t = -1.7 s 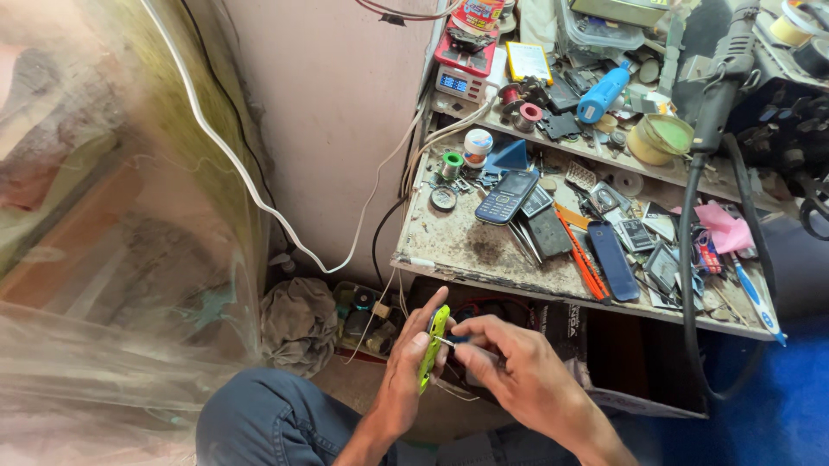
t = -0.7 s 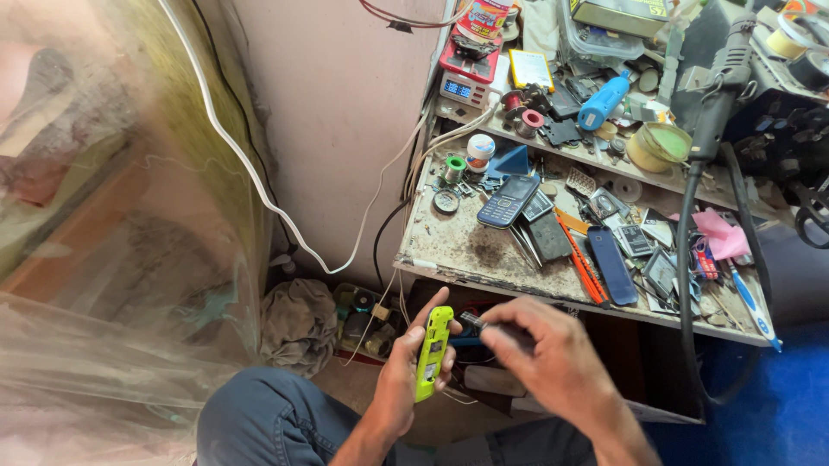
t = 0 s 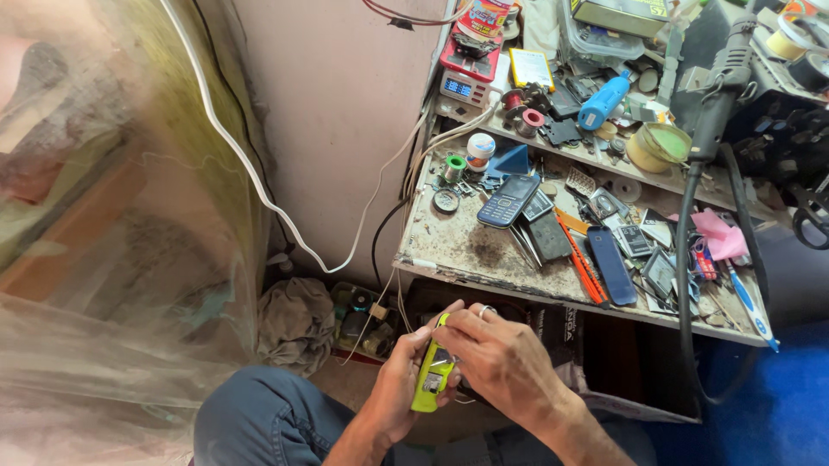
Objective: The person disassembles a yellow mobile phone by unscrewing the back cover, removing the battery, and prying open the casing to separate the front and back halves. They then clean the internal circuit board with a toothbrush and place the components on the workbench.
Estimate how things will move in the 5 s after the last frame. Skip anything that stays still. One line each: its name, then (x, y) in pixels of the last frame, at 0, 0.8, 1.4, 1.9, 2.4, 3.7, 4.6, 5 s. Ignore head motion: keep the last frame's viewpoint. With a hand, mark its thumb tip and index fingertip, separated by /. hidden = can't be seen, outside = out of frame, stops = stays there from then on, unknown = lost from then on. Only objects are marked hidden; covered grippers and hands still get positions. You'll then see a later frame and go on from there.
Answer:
yellow and black keypad phone: (435, 366) (435, 358) (427, 367) (413, 373) (422, 373) (425, 378) (423, 374) (427, 382)
small silver screwdriver: (453, 359) (558, 258) (558, 250) stops
orange utility knife: (580, 261) (580, 261) (580, 261) (580, 261) (580, 261) (558, 254) (663, 249) (616, 323)
left hand: (422, 330)/(459, 308) (423, 329)/(449, 301) (424, 338)/(435, 312) (421, 350)/(414, 317) (427, 354)/(414, 323) (425, 351)/(411, 324) (426, 346)/(411, 321) (434, 355)/(420, 324)
right hand: (460, 355)/(442, 334) (541, 254)/(545, 239) (564, 254)/(568, 238) (497, 334)/(501, 321) (428, 412)/(421, 388) (569, 289)/(589, 289) (711, 279)/(723, 294) (667, 357)/(632, 327)

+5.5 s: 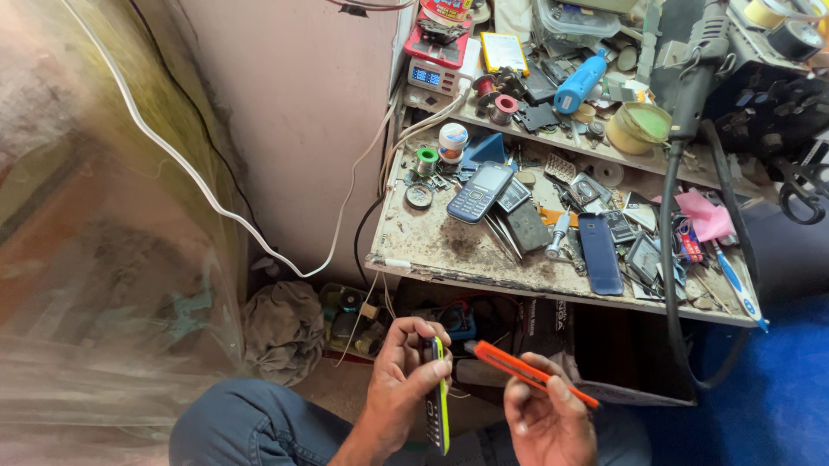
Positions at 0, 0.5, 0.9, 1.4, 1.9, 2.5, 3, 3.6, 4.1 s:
yellow and black keypad phone: (438, 396) (436, 401) (445, 403) (449, 399) (447, 398) (450, 402) (458, 414) (458, 413) (468, 410)
orange utility knife: (534, 375) (528, 398) (509, 411) (495, 415) (490, 415) (519, 412) (480, 413) (474, 407) (524, 425)
left hand: (444, 367)/(429, 333) (440, 374)/(430, 335) (457, 384)/(436, 339) (465, 388)/(444, 342) (465, 388)/(444, 342) (462, 393)/(446, 352) (479, 420)/(453, 369) (477, 411)/(453, 369) (480, 407)/(446, 369)
right hand: (556, 382)/(535, 363) (540, 391)/(509, 358) (513, 409)/(494, 363) (502, 414)/(488, 380) (490, 415)/(482, 386) (521, 405)/(496, 374) (482, 438)/(477, 412) (492, 440)/(481, 413) (529, 432)/(509, 397)

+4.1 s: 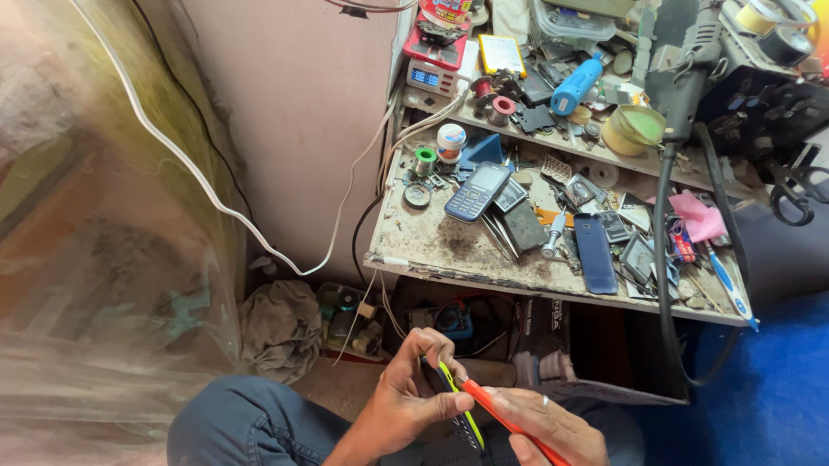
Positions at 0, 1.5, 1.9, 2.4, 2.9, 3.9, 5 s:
yellow and black keypad phone: (457, 408) (454, 421) (452, 419) (451, 418) (452, 419) (456, 427) (450, 426)
orange utility knife: (512, 422) (535, 436) (497, 452) (504, 455) (526, 447) (524, 453) (490, 452)
left hand: (469, 405)/(436, 367) (457, 374)/(444, 373) (457, 372)/(442, 373) (457, 372)/(443, 375) (456, 371)/(443, 371) (454, 370)/(440, 371) (450, 376)/(440, 374)
right hand: (518, 429)/(498, 395) (527, 426)/(499, 402) (494, 446)/(483, 419) (491, 456)/(485, 420) (523, 438)/(500, 411) (519, 443)/(499, 411) (489, 460)/(478, 423)

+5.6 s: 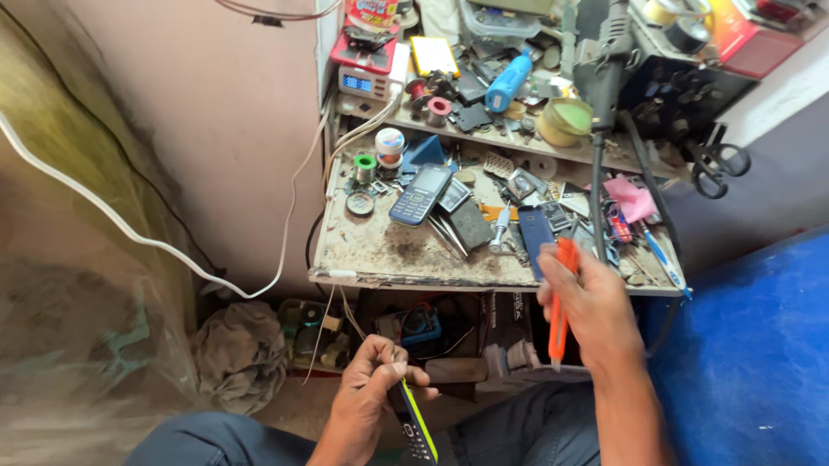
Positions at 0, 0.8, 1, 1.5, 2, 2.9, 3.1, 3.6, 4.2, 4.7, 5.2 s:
yellow and black keypad phone: (412, 418) (407, 415) (406, 416) (405, 423) outside outside stops
orange utility knife: (561, 300) (511, 218) (511, 218) (511, 218) (511, 218) (511, 218) (511, 218) (511, 218) hidden hidden hidden
silver metal tweezers: (444, 236) (444, 236) (436, 227) (509, 248) outside outside outside outside outside outside outside
left hand: (400, 364)/(389, 364) (397, 359)/(389, 359) (395, 361)/(388, 360) (396, 366)/(387, 366) outside outside outside outside outside outside outside
right hand: (546, 263)/(543, 262) (429, 234)/(444, 228) (431, 236)/(445, 235) (531, 278)/(532, 290) outside outside outside outside outside outside outside

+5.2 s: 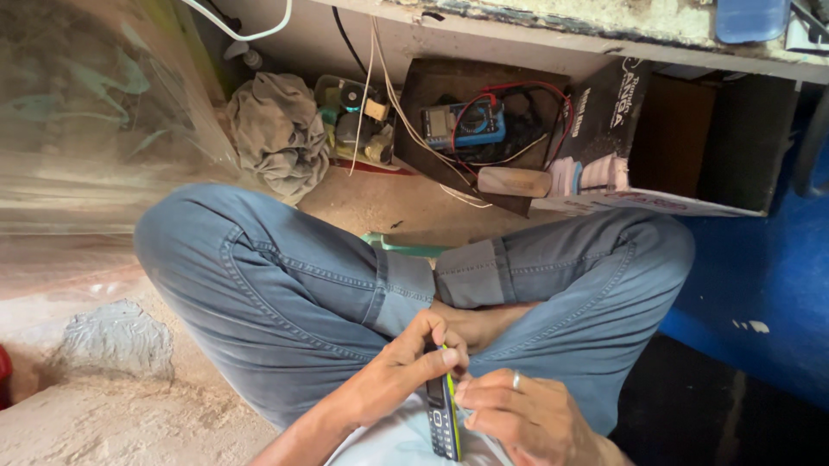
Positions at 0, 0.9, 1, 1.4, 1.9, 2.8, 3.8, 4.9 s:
silver metal tweezers: (507, 370) (517, 395) (513, 400) (496, 365) (521, 368) (500, 404) (513, 373) (526, 410)
left hand: (453, 355)/(442, 346) (448, 356)/(440, 343) (451, 357)/(440, 345) (450, 354)/(440, 343) (436, 340)/(429, 335) (438, 348)/(431, 342) (442, 345)/(432, 337) (443, 364)/(428, 330)
right hand: (482, 421)/(480, 412) (482, 406)/(488, 387) (480, 407)/(487, 392) (478, 401)/(475, 385) (495, 390)/(494, 375) (477, 423)/(474, 413) (494, 405)/(489, 390) (494, 423)/(493, 406)

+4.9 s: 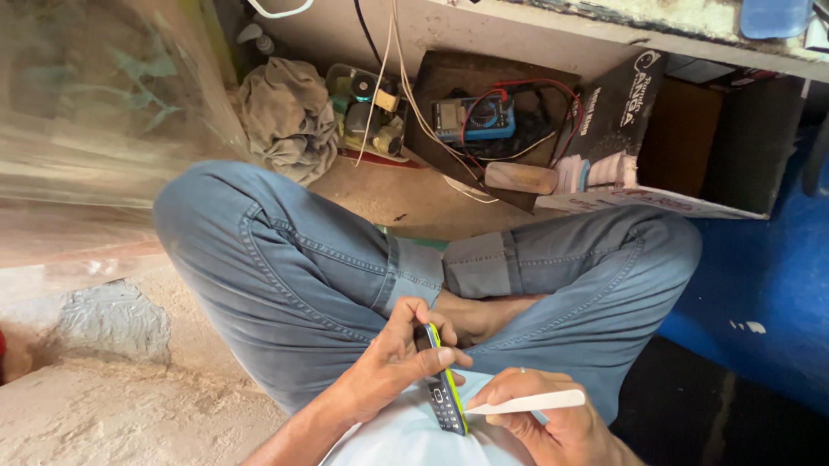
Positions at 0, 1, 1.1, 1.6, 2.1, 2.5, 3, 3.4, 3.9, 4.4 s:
yellow and black keypad phone: (442, 381) (439, 383) (437, 380) (430, 363) (434, 368) (436, 371) (440, 373) (441, 372) (448, 371) (450, 366)
silver metal tweezers: (526, 404) (488, 373) (495, 389) (463, 414) (501, 380) (532, 352) (494, 388) (540, 355) (539, 345) (545, 359)
left hand: (445, 356)/(431, 322) (445, 357)/(432, 328) (442, 353)/(427, 323) (424, 327)/(406, 309) (433, 348)/(437, 304) (449, 369)/(437, 294) (457, 374)/(442, 295) (460, 386)/(448, 294) (466, 389)/(445, 289) (469, 386)/(454, 308)
right hand: (494, 415)/(494, 399) (472, 409)/(470, 395) (472, 416)/(472, 403) (478, 423)/(481, 424) (519, 433)/(515, 420) (500, 358)/(502, 338) (479, 362)/(484, 363) (492, 351)/(495, 340) (496, 352)/(500, 340) (499, 358)/(509, 352)

